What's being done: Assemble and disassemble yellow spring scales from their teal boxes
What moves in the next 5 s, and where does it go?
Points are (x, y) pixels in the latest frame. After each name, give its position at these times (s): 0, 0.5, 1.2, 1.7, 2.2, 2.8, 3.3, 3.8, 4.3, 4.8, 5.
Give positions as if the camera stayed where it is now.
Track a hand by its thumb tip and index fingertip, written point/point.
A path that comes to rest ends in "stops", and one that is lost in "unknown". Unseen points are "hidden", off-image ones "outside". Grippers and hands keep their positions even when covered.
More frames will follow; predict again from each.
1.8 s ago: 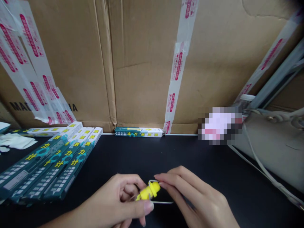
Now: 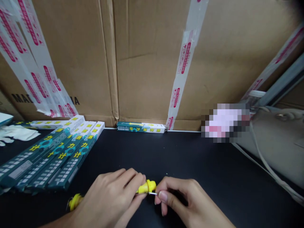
yellow spring scale: (113, 195) (117, 194) (123, 189) (121, 192) (115, 204) (118, 192) (119, 192) (115, 194) (114, 202) (114, 203) (113, 206)
left hand: (142, 187)/(143, 186) (141, 192)/(148, 186) (148, 193)/(149, 182) (150, 196)/(144, 192) (142, 195)/(142, 204) (142, 205)/(143, 194) (142, 194)/(143, 188) (137, 192)/(142, 190) (143, 199)/(146, 185) (135, 195)/(146, 181) (134, 196)/(146, 181)
right hand: (154, 187)/(158, 209) (158, 183)/(162, 206) (156, 182)/(158, 202) (155, 183)/(155, 201) (155, 192)/(155, 213) (155, 185)/(161, 210) (157, 181)/(160, 205) (155, 184)/(160, 211) (162, 183)/(163, 211) (163, 184)/(170, 206) (160, 190)/(172, 210)

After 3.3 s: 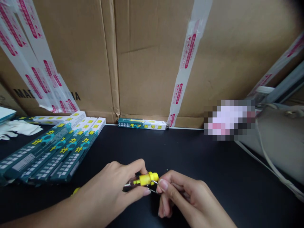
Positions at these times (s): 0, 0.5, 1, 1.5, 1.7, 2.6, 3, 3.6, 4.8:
yellow spring scale: (119, 186) (115, 187) (114, 196) (114, 197) (113, 199) (113, 197) (113, 198) (115, 189) (137, 169)
left hand: (142, 188)/(143, 183) (137, 186)/(142, 185) (143, 193)/(146, 180) (134, 189)/(146, 176) (134, 190)/(147, 177) (133, 189)/(144, 177) (136, 186)/(150, 174) (145, 187)/(144, 175) (115, 170)/(122, 171)
right hand: (157, 176)/(160, 200) (155, 179)/(159, 206) (162, 178)/(162, 206) (163, 179)/(170, 201) (160, 185)/(172, 204) (159, 171)/(162, 176) (153, 171)/(155, 184) (157, 188)/(143, 168) (167, 171)/(161, 162)

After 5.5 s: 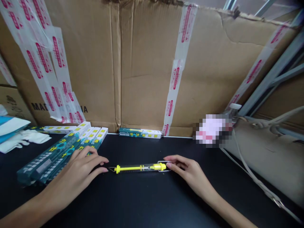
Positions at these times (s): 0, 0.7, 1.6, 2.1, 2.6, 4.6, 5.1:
yellow spring scale: (141, 168) (140, 167) (147, 164) (149, 167) (153, 168) (184, 141) (187, 141)
left hand: (105, 166)/(107, 163) (100, 168)/(114, 165) (97, 162)/(100, 170) (113, 170)/(111, 178) (118, 177)/(123, 180) (149, 156)/(152, 149) (143, 142)/(143, 133)
right hand: (166, 163)/(163, 161) (163, 172)/(160, 161) (175, 158)/(176, 162) (173, 156)/(174, 162) (175, 156)/(170, 148) (196, 140)/(194, 136) (200, 139)/(196, 136)

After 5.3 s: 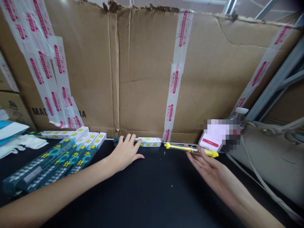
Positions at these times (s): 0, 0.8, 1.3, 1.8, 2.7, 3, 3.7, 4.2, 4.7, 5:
yellow spring scale: (190, 149) (185, 154) (183, 157) (184, 156) (183, 162) (187, 161) (194, 158) (187, 161) (190, 157) (187, 161)
long teal and white box: (138, 142) (123, 185) (110, 188) (111, 189) (119, 188) (121, 188) (118, 184) stops
left hand: (141, 152)/(140, 141) (154, 162)/(151, 149) (154, 174)/(158, 174) (154, 184)/(162, 180) (148, 187)/(170, 197) (153, 186)/(173, 196) (145, 177)/(168, 187) (145, 179)/(166, 190) (146, 178)/(166, 187) (153, 180)/(168, 189)
right hand: (198, 149)/(197, 144) (195, 152)/(191, 149) (194, 152)/(189, 151) (195, 152)/(189, 150) (195, 156)/(190, 152) (202, 155)/(195, 151) (208, 152)/(202, 150) (202, 156)/(195, 152) (205, 153)/(199, 149) (202, 155)/(195, 150)

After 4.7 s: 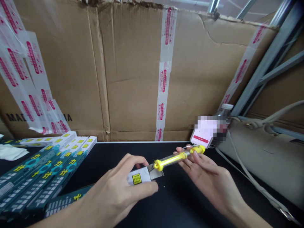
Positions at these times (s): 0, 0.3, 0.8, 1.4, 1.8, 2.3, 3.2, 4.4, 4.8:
yellow spring scale: (180, 157) (177, 161) (180, 161) (190, 158) (189, 158) (187, 159) (161, 184) (157, 188) (154, 189)
long teal and white box: (102, 193) (102, 193) (100, 196) (101, 195) (102, 195) (103, 196) (103, 197) (102, 199) (103, 200)
left hand: (135, 183)/(156, 191) (142, 185)/(157, 193) (150, 191)/(159, 194) (145, 187)/(156, 195) (145, 189)/(161, 197) (148, 189)/(158, 196) (148, 191)/(161, 196) (156, 200)/(154, 181) (155, 199)/(160, 184)
right hand: (193, 152)/(188, 148) (190, 154)/(184, 149) (195, 153)/(188, 146) (205, 150)/(200, 145) (206, 153)/(199, 145) (200, 152)/(195, 147) (164, 190)/(168, 171) (155, 193)/(157, 184) (155, 188)/(160, 174)

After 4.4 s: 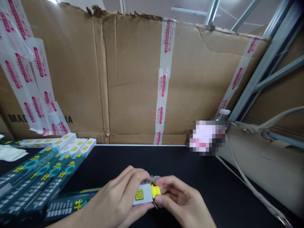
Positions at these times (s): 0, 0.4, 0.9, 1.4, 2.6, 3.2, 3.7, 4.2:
long teal and white box: (101, 201) (101, 203) (99, 199) (100, 199) (96, 201) (96, 205) (96, 207) (94, 208)
left hand: (153, 204)/(152, 185) (152, 203)/(158, 187) (142, 198)/(154, 178) (140, 197)/(153, 182) (138, 195)/(149, 186) (145, 193)/(149, 188) (144, 200)/(149, 191) (139, 200)/(148, 193)
right hand: (152, 197)/(155, 187) (153, 192)/(158, 177) (150, 197)/(147, 177) (152, 194)/(150, 182) (155, 191)/(150, 182) (154, 185)/(149, 186) (150, 192)/(152, 198) (142, 207)/(143, 192)

